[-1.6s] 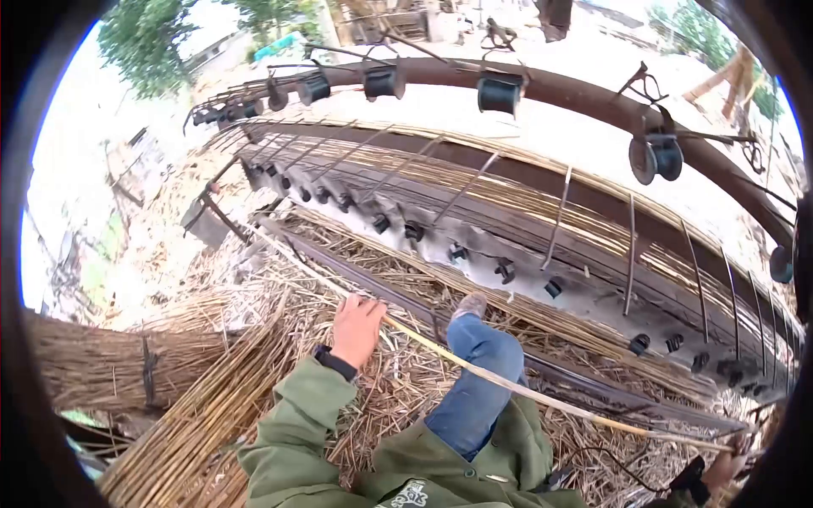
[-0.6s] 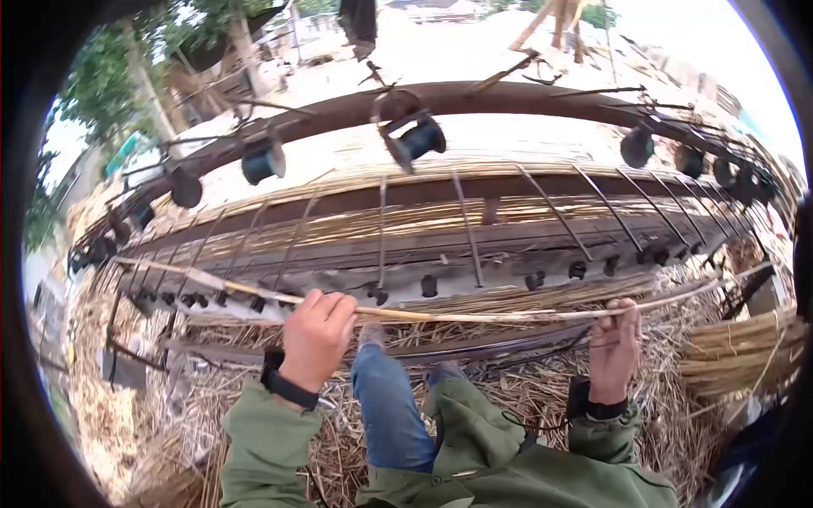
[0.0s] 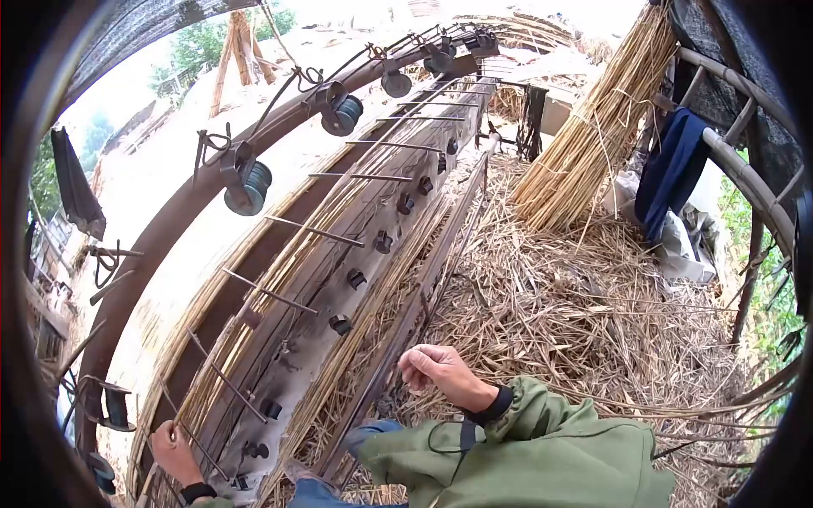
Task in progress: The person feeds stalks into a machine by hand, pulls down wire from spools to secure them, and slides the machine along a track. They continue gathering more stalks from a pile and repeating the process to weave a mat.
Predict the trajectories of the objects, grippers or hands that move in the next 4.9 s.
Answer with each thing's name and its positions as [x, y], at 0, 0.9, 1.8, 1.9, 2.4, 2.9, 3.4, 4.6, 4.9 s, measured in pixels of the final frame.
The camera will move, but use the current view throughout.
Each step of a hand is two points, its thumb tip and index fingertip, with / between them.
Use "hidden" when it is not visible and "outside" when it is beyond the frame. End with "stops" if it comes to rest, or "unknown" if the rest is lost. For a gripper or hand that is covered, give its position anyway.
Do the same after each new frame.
long reed stalk: [248, 241] [241, 248] [232, 246] [229, 246] [232, 242] [237, 264] [235, 263] [190, 337] [149, 434]
left hand: [175, 432]/[169, 426] [156, 413]/[153, 412] [147, 386]/[144, 385] [144, 384]/[141, 383] [143, 385]/[139, 386] [179, 402]/[161, 386] [184, 409]/[159, 393] [181, 408]/[172, 400] [175, 413]/[147, 406]
right hand: [412, 354]/[402, 368] [404, 366]/[398, 382] [396, 377]/[392, 394] [395, 379]/[390, 396] [391, 380]/[389, 398] [372, 378]/[372, 392] [300, 213]/[292, 201] [273, 236]/[266, 218] [306, 258]/[300, 247]

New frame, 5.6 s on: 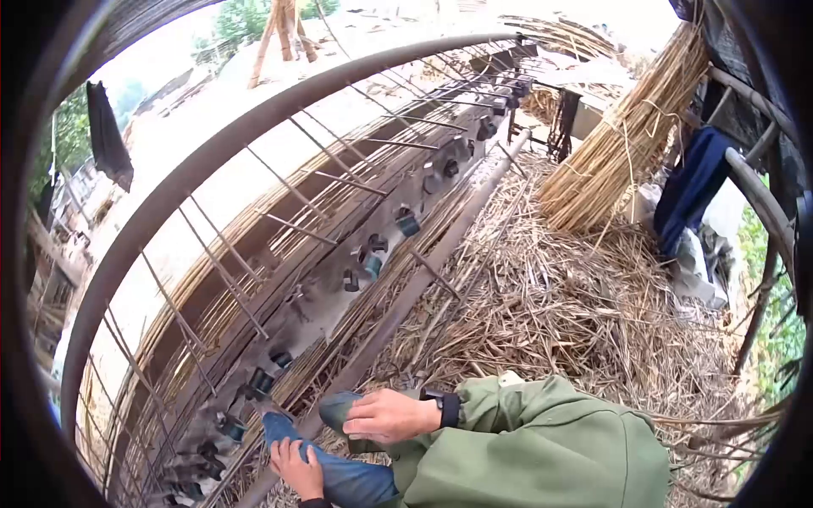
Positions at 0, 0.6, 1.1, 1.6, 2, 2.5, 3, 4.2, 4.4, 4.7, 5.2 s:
small bunch of reed stalks: [705, 424] [705, 424] [705, 424] [705, 424] [705, 424] [688, 374] [623, 256] outside outside outside [335, 457]
long reed stalk: hidden hidden hidden hidden hidden hidden hidden hidden [149, 480] [253, 477] [361, 357]
left hand: [314, 452]/[302, 445] [291, 436]/[284, 436] [289, 453]/[278, 453] [290, 440]/[278, 434] [298, 435]/[284, 435] [290, 437]/[280, 438] [291, 440]/[281, 440] [293, 484]/[293, 473] [298, 487]/[296, 478] [285, 493]/[275, 486] [270, 488]/[272, 472]
right hand: [357, 438]/[352, 429] [368, 429]/[366, 420] [370, 443]/[366, 435] [452, 398]/[455, 389] [585, 391]/[572, 402] [652, 390]/[640, 406] [555, 322]/[558, 328] [327, 451]/[318, 450] [325, 410]/[312, 410] [345, 385]/[324, 389] [367, 359]/[356, 355]

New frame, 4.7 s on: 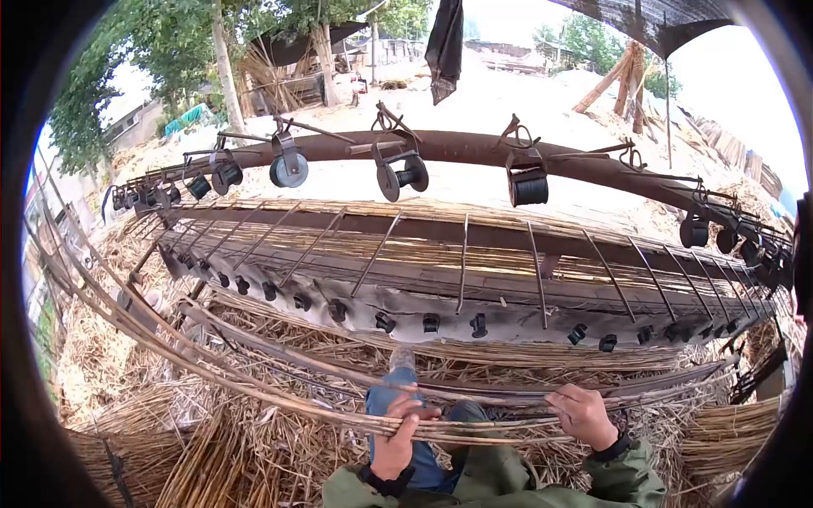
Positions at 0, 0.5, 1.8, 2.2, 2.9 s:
small bunch of reed stalks: [273, 400] [492, 440] [493, 436] [317, 389] [391, 423]
long reed stalk: [419, 387] [605, 403] [621, 298] [501, 234] hidden
left hand: [415, 418]/[419, 408] [417, 405]/[428, 397] [408, 403]/[411, 384] [386, 411]/[390, 399] [379, 401]/[386, 394]
right hand: [564, 408]/[555, 397] [604, 408]/[605, 400] [647, 304]/[651, 298] [560, 315]/[561, 296] [561, 412]/[559, 389]

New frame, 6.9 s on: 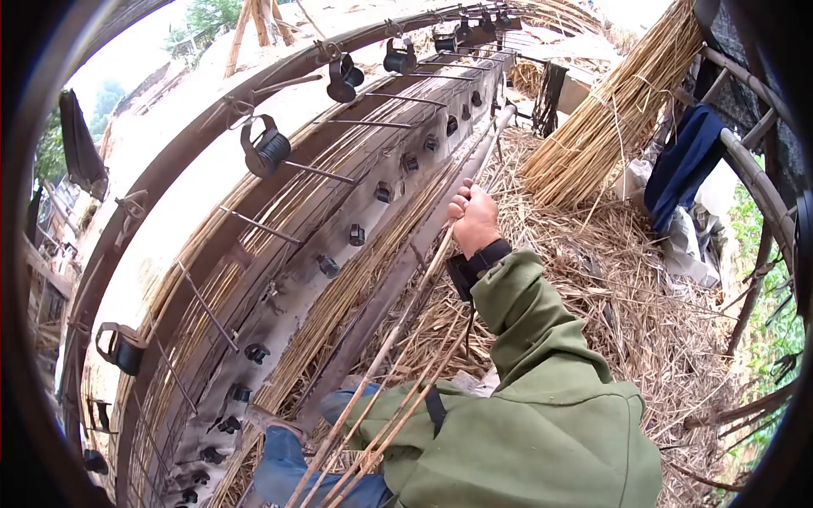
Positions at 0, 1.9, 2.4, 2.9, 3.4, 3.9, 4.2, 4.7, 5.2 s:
small bunch of reed stalks: hidden hidden [288, 491] outside outside outside outside outside outside
long reed stalk: hidden hidden [293, 306] [133, 406] hidden hidden hidden hidden hidden
pair of reed stalks: hidden hidden hidden hidden hidden hidden outside [306, 385] [294, 389]

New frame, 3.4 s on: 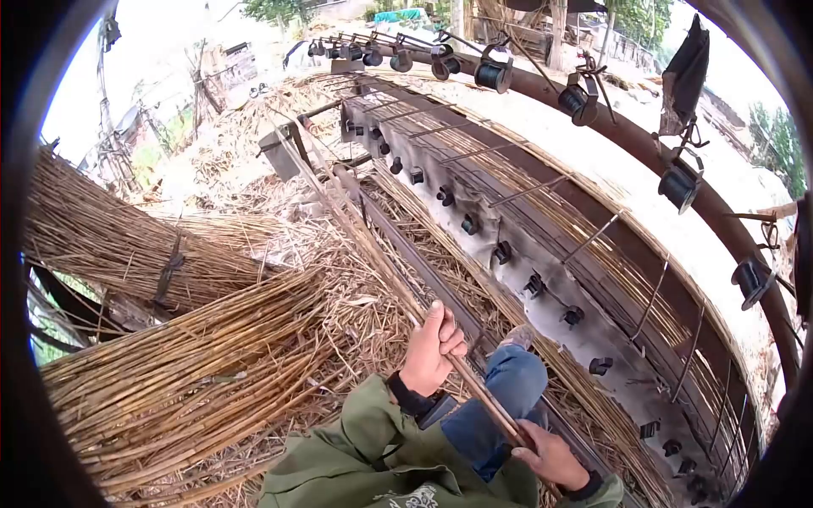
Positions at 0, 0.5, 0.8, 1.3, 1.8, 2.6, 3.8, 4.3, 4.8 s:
small bunch of reed stalks: [406, 298] [455, 282] [451, 270] [434, 268] [463, 255] [484, 226] [504, 178] [488, 170] [474, 143]
pair of reed stalks: hidden hidden [505, 269] [634, 458] [620, 434] [588, 404] [574, 290] [560, 280] [569, 329]
left hand: [432, 305]/[444, 320] [503, 360]/[507, 354] [518, 373]/[519, 379] [521, 390]/[529, 391] [558, 425]/[569, 427] [558, 352]/[568, 347] [555, 265]/[566, 261] [545, 258]/[554, 250] [539, 257]/[546, 248]
right hand: [517, 449]/[521, 429] [549, 439]/[552, 430] [604, 440]/[620, 430] unknown

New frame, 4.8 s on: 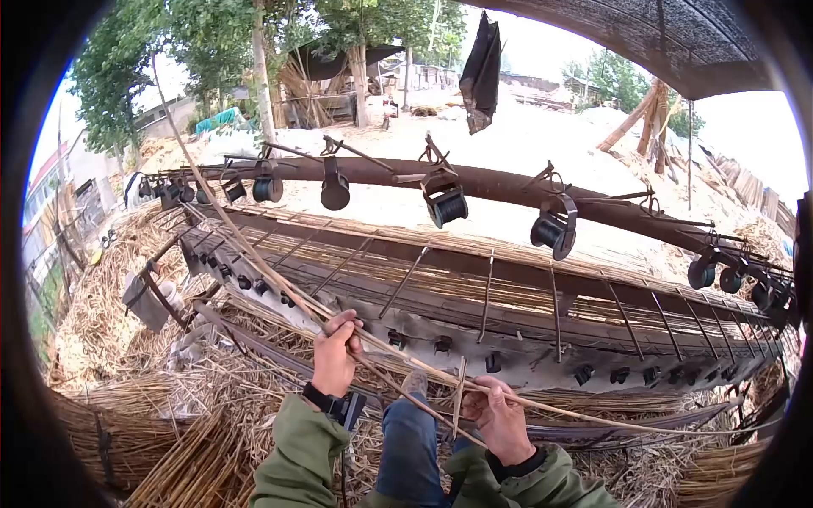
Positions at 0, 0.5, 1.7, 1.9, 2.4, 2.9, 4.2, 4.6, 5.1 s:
small bunch of reed stalks: [260, 260] [272, 272] [252, 357] [246, 349] [229, 338] [226, 338] [209, 334] [213, 334] [213, 320]
pair of reed stalks: [413, 364] [438, 366] [469, 262] [469, 262] [467, 262] [463, 267] [458, 260] [457, 251] [433, 241]
left hand: [350, 325]/[353, 314] [352, 325]/[353, 318] [315, 378]/[329, 375] [335, 390]/[351, 390] [468, 447]/[474, 441] [460, 450]/[466, 443] [442, 447]/[448, 441] [440, 438]/[448, 433] [399, 423]/[412, 426]
right hand: [503, 387]/[484, 383] [650, 418]/[641, 418] [537, 395]/[538, 380] [577, 344]/[582, 314] [586, 309]/[587, 280] [588, 296]/[592, 286] [455, 292]/[458, 270] [462, 305]/[459, 268] [419, 387]/[421, 359]

